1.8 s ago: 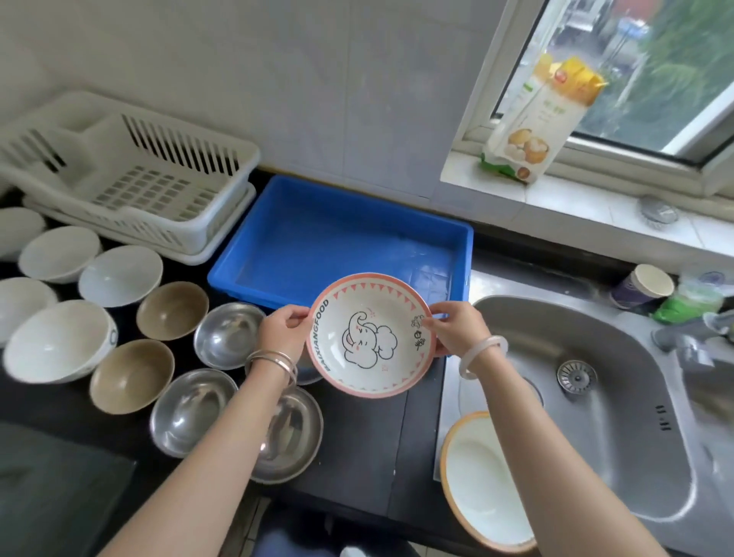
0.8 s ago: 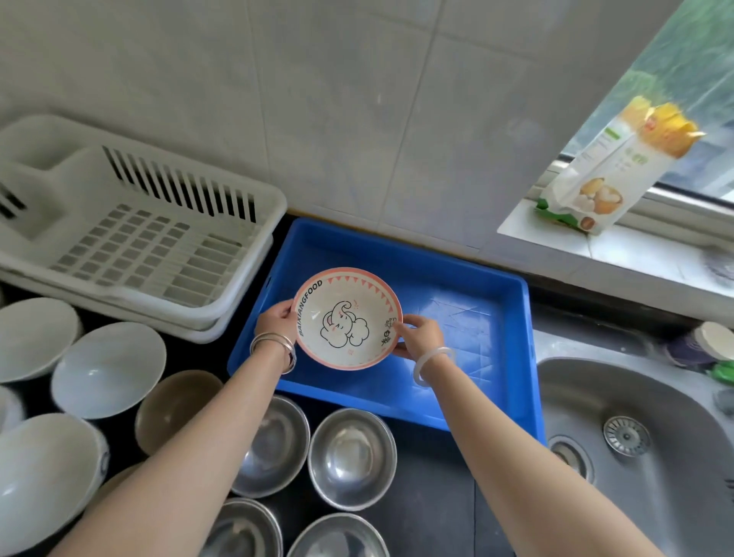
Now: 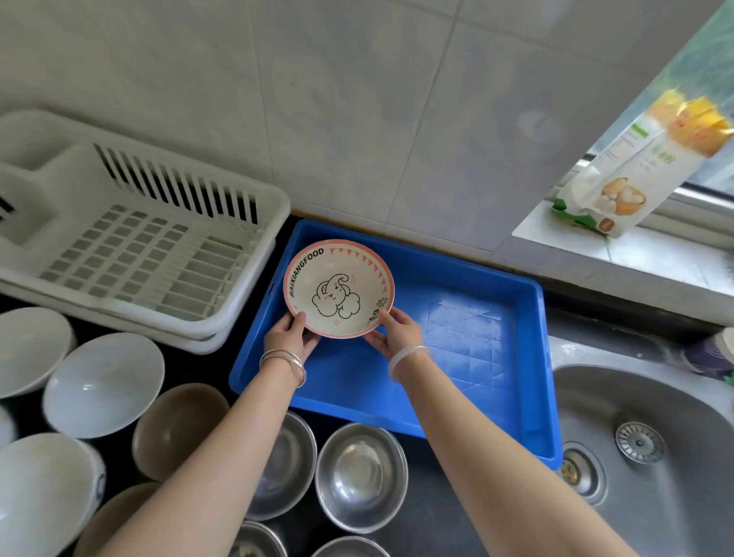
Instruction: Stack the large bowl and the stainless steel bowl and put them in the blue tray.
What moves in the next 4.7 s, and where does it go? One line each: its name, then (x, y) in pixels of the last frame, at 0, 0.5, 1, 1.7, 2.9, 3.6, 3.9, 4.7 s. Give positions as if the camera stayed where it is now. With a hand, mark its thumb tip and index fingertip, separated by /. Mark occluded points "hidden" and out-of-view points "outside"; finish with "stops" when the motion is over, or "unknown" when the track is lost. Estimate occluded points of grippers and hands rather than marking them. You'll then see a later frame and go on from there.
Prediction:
pink-rimmed elephant bowl: (338, 288) (340, 287) (341, 326) stops
large orange-rimmed bowl: outside outside outside outside (375, 307) (345, 280) stops
left hand: (305, 314)/(306, 305) (311, 323)/(307, 302) (465, 437)/(458, 419) outside (317, 304)/(317, 293) (301, 279)/(303, 268) (296, 281)/(295, 269) (324, 512)/(330, 512)
right hand: (378, 312)/(378, 308) (382, 313)/(382, 310) (528, 433)/(516, 433) outside (430, 308)/(421, 301) (394, 283)/(384, 276) (393, 280)/(390, 268) (419, 456)/(409, 457)

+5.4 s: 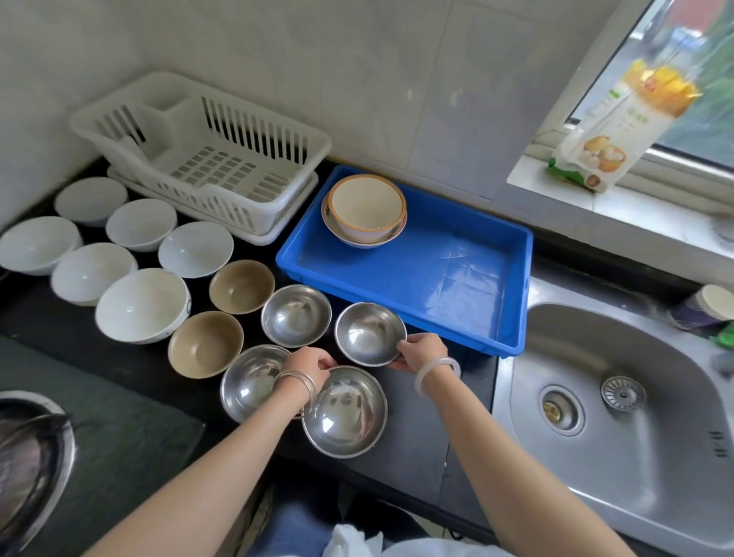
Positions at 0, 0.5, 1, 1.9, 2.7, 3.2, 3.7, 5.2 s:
stainless steel bowl: (370, 334) (385, 350) (379, 367) (419, 285) (440, 235) (440, 215) (437, 224) (437, 224)
stainless steel bowl: (344, 411) (370, 393) (357, 394) (410, 329) (429, 270) (431, 251) stops
stainless steel bowl: (296, 316) (296, 316) (296, 316) (296, 316) (296, 316) (296, 316) (296, 316) (320, 320)
stainless steel bowl: (255, 382) (255, 382) (255, 382) (255, 382) hidden hidden hidden (276, 390)
left hand: (328, 369)/(336, 366) (344, 350)/(348, 345) (345, 356)/(346, 348) (386, 277)/(388, 279) (409, 244)/(413, 244) (414, 235)/(416, 236) (411, 244)/(406, 244) (261, 345)/(271, 346)
right hand: (402, 350)/(392, 352) (420, 353)/(414, 352) (412, 368)/(413, 369) (454, 292)/(450, 292) (459, 253)/(455, 252) (456, 242)/(455, 244) (460, 245)/(456, 243) (352, 326)/(345, 321)

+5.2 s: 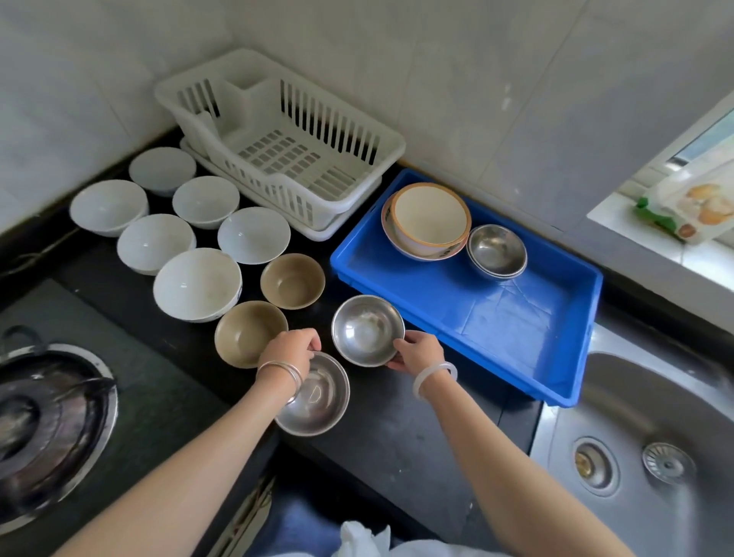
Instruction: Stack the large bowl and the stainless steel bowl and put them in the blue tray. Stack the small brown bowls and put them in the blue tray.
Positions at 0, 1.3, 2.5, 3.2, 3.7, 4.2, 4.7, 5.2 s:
stainless steel bowl: (367, 331) (380, 351) (508, 247) stops
stainless steel bowl: (312, 394) (375, 384) hidden (496, 268) stops
small brown bowl: (249, 333) (249, 333) (249, 333) (249, 333) (249, 333) (249, 333) (256, 334) (265, 338)
left hand: (304, 345)/(313, 348) (351, 334)/(350, 327) (482, 244)/(479, 236) (482, 252)/(478, 239) (483, 259)/(475, 244) (357, 306)/(358, 294) (241, 366)/(228, 336) (234, 360)/(225, 335)
right hand: (397, 342)/(391, 337) (414, 348)/(406, 347) (539, 259)/(527, 258) (530, 258)/(526, 253) (541, 265)/(530, 264) (422, 296)/(408, 301) (316, 294)/(318, 292) (323, 294)/(312, 293)

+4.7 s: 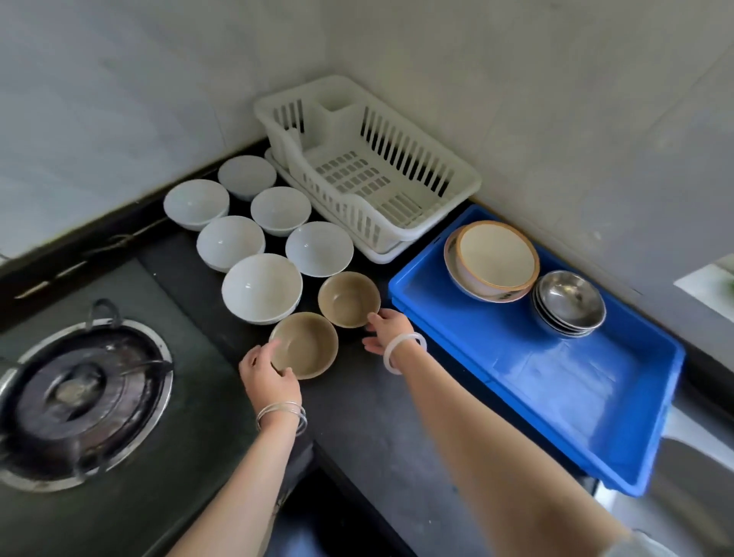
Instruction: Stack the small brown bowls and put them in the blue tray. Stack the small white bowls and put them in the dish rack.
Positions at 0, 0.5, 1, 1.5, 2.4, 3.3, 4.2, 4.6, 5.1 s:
small brown bowl: (349, 299) (348, 307) (314, 348) (327, 343) (605, 366) (623, 349) stops
small brown bowl: (303, 345) (309, 350) (314, 379) (327, 376) hidden hidden hidden hidden hidden
left hand: (288, 376)/(280, 343) (281, 368)/(276, 342) (283, 359)/(283, 342) (292, 350)/(296, 333) (575, 357)/(570, 349) (594, 350)/(594, 342) (542, 344)/(542, 342) (369, 309)/(369, 298) (243, 315)/(233, 284)
right hand: (369, 317)/(370, 314) (377, 319)/(368, 316) (346, 340)/(343, 343) (354, 341)/(352, 332) (628, 396)/(619, 387) (625, 382)/(619, 371) (595, 374)/(587, 360) (424, 318)/(411, 311) (334, 269)/(341, 267)

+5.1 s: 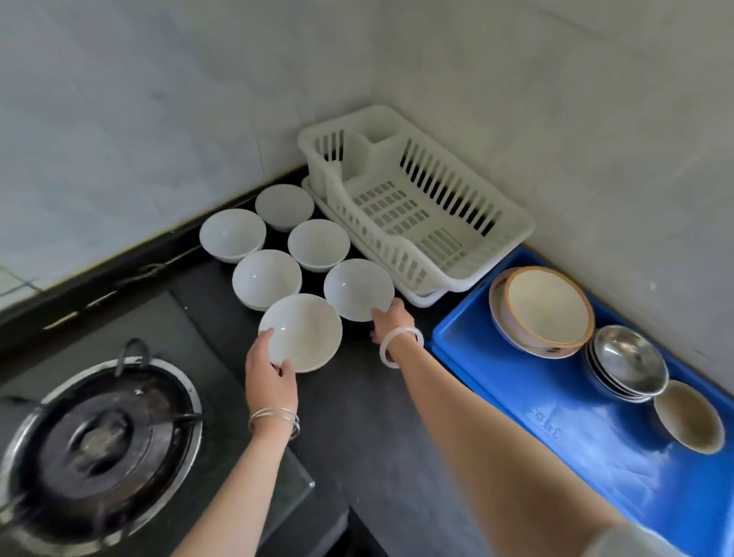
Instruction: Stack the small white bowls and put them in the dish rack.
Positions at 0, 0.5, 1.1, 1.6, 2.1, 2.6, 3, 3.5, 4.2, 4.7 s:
small white bowl: (359, 289) (359, 281) (304, 331) (301, 333) (326, 286) (402, 166) (401, 173) stops
small white bowl with blue markings: (300, 332) (303, 334) (270, 326) (297, 328) (328, 330) (400, 205) (399, 204) (398, 207) (396, 200) (396, 200)
left hand: (282, 362)/(272, 329) (277, 360)/(260, 334) (266, 344)/(265, 333) (266, 349)/(264, 334) (286, 297)/(286, 285) (369, 168)/(368, 164) (375, 173)/(375, 169) (376, 185)/(376, 179) (369, 173)/(374, 172) (276, 261)/(273, 246)
right hand: (376, 312)/(381, 308) (390, 300)/(385, 289) (347, 326)/(342, 330) (331, 335)/(336, 323) (360, 294)/(355, 283) (430, 175)/(433, 177) (425, 182)/(422, 189) (424, 189)/(424, 190) (426, 173)/(418, 171) (342, 249)/(344, 250)

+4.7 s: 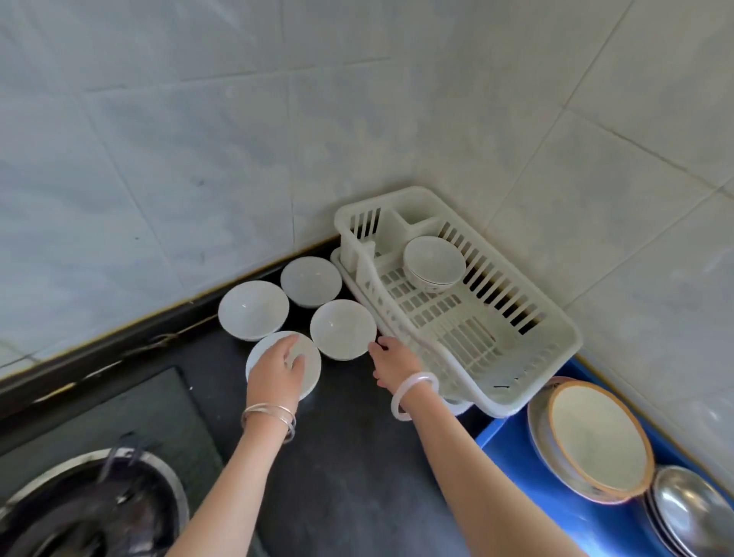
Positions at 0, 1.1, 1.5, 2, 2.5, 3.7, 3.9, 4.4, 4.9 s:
small white bowl: (343, 330) (291, 352) (283, 364) (290, 363) (397, 289) (494, 316) (493, 316) (489, 311) (489, 311)
small white bowl: (283, 364) (278, 391) (285, 400) (290, 401) (393, 329) (486, 346) (483, 346) stops
left hand: (296, 356)/(296, 335) (240, 371)/(256, 359) (251, 378)/(253, 363) (257, 374)/(258, 357) (361, 288)/(365, 271) (464, 319)/(468, 309) (462, 317)/(467, 307) (404, 295)/(407, 286) (250, 325)/(234, 307)
right hand: (369, 343)/(370, 341) (333, 352)/(324, 357) (322, 364)/(318, 367) (314, 355)/(312, 348) (436, 276)/(426, 282) (511, 297)/(510, 313) (510, 302)/(506, 315) (444, 288)/(432, 294) (325, 301)/(334, 302)

